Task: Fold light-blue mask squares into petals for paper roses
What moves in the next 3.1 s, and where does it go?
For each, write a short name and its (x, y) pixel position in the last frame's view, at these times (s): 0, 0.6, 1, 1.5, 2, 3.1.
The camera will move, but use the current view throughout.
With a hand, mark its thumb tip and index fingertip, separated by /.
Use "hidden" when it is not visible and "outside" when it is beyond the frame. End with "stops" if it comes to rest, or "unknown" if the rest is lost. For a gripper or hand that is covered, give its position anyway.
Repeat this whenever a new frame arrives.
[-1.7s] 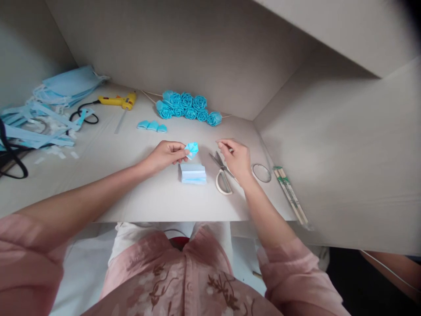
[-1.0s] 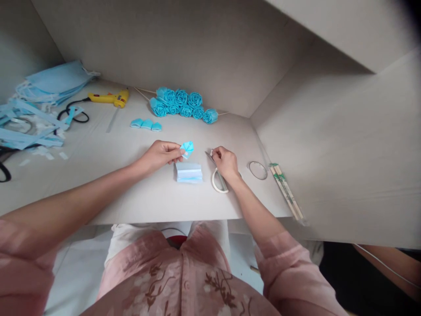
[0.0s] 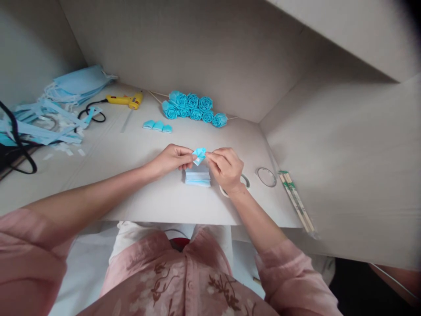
right hand: (210, 157)/(203, 156) (207, 159)/(200, 157) (205, 161)/(197, 156) (201, 157)/(202, 140) (206, 155)/(205, 139) (206, 155)/(206, 142)

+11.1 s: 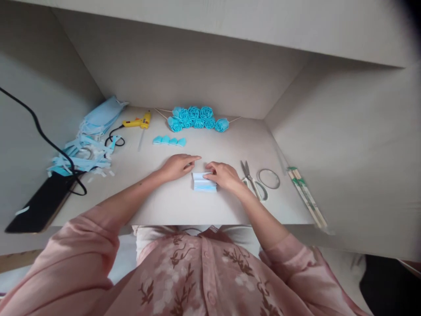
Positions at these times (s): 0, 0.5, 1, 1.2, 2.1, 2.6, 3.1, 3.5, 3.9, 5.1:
light-blue and white mask square: (204, 179) (203, 175) (204, 177) (203, 171) (203, 167) (203, 168) (202, 169) (205, 168) (205, 158) (203, 164)
left hand: (192, 166)/(201, 159) (199, 165)/(203, 161) (203, 173)/(202, 173) (201, 168)/(201, 171) (204, 138)/(207, 129) (166, 121)/(164, 105) (204, 148)/(209, 149) (207, 169)/(206, 153) (208, 157)/(205, 144) (208, 166)/(204, 148)
right hand: (205, 175)/(206, 170) (207, 170)/(207, 171) (209, 170)/(207, 170) (207, 172)/(207, 160) (207, 171)/(204, 160) (208, 170)/(204, 159) (209, 172)/(206, 157) (209, 170)/(208, 155) (221, 165)/(219, 152) (215, 166)/(212, 165)

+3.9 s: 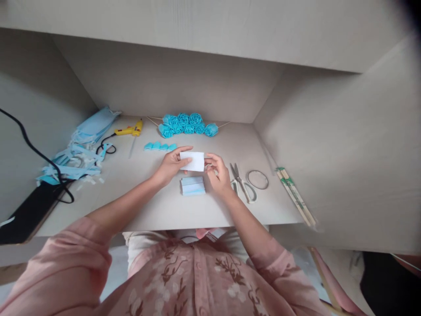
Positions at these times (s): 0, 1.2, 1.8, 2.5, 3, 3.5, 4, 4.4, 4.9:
left hand: (194, 160)/(192, 149) (194, 169)/(192, 153) (192, 172)/(193, 154) (194, 167)/(194, 173) (193, 166)/(192, 173) (192, 166)/(190, 173) (191, 165)/(191, 173) (190, 163)/(187, 173) (191, 164)/(187, 173)
right hand: (208, 168)/(204, 155) (202, 169)/(199, 168) (198, 170)/(201, 154) (204, 167)/(207, 152) (199, 169)/(204, 152) (198, 171)/(197, 159) (205, 166)/(205, 151) (202, 170)/(189, 162) (194, 169)/(192, 171)

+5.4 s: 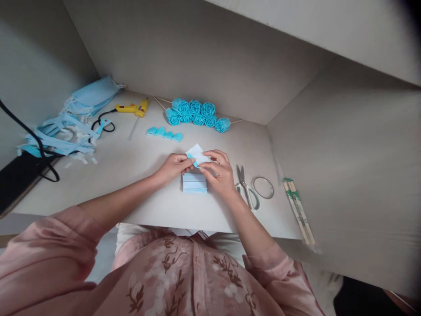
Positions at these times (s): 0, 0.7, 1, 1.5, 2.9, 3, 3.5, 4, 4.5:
light-blue and white mask square: (197, 156) (197, 158) (199, 159) (203, 160) (200, 170) (200, 169) (197, 169) stops
right hand: (202, 168)/(198, 168) (204, 165)/(204, 164) (204, 163)/(207, 157) (201, 167)/(202, 150) (204, 165)/(205, 163) (205, 166)/(204, 165) (205, 169)/(202, 170) (206, 164)/(200, 160) (199, 168)/(200, 172)

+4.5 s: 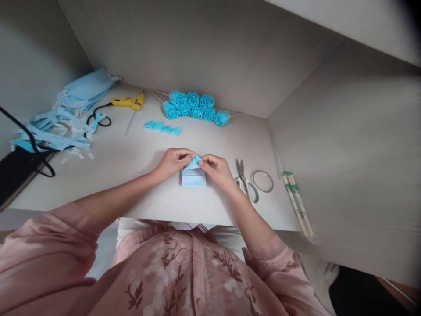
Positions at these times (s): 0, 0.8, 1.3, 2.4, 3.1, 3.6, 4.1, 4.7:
light-blue and white mask square: (195, 162) (198, 164) (204, 159) (202, 157) (201, 157) (202, 156) (202, 159) (199, 153)
right hand: (198, 162)/(199, 166) (196, 163)/(199, 168) (203, 158)/(207, 165) (202, 159)/(206, 164) (203, 159)/(202, 160) (201, 161)/(199, 158) (201, 159)/(206, 164) (206, 161)/(198, 153)

